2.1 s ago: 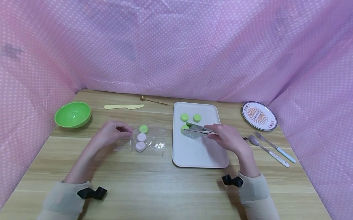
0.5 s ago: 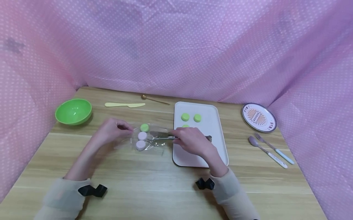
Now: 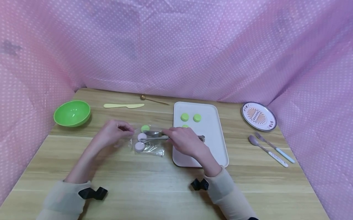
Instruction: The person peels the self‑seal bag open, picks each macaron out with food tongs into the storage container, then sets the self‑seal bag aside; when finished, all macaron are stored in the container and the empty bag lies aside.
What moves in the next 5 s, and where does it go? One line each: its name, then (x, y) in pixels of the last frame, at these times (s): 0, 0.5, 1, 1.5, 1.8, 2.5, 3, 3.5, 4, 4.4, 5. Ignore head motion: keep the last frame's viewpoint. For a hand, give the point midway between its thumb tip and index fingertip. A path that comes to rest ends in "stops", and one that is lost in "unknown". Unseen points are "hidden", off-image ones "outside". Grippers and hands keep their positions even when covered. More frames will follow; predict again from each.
metal food tongs: (164, 136) (163, 136) (169, 136) (170, 137) (169, 137) (170, 138) (212, 130) (222, 133) stops
pink macaron: (142, 137) (141, 137) (147, 138) (149, 139) (148, 139) (149, 139) (191, 125) (200, 128) stops
right hand: (164, 138) (164, 139) (169, 141) (170, 142) (171, 141) (171, 140) (211, 135) (221, 137) stops

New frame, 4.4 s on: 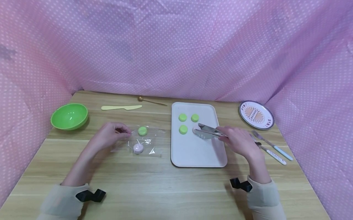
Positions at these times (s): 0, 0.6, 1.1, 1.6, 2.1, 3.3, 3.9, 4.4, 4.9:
metal food tongs: (218, 133) (218, 133) (218, 132) (187, 136) (168, 135) (163, 130) (168, 134) stops
right hand: (217, 137) (218, 137) (218, 137) (186, 139) (167, 139) (163, 135) (167, 139) stops

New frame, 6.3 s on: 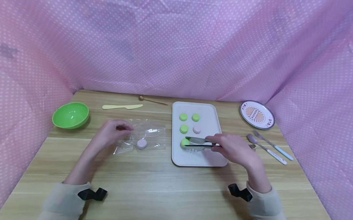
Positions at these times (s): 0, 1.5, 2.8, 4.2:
metal food tongs: (210, 144) (210, 144) (169, 139) (171, 135)
pink macaron: (142, 144) (142, 144) (142, 144) (150, 137)
right hand: (208, 146) (208, 148) (168, 143) (171, 139)

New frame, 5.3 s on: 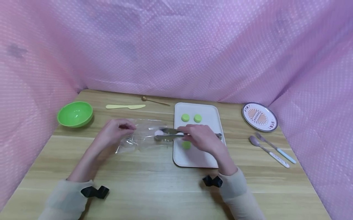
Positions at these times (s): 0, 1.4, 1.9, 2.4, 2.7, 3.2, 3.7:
metal food tongs: (180, 134) (227, 145) (226, 145) (227, 145) (226, 145) (228, 145) (245, 131)
pink macaron: (159, 134) (201, 143) stops
right hand: (179, 137) (225, 147) (224, 147) (224, 148) (225, 148) (226, 147) (243, 131)

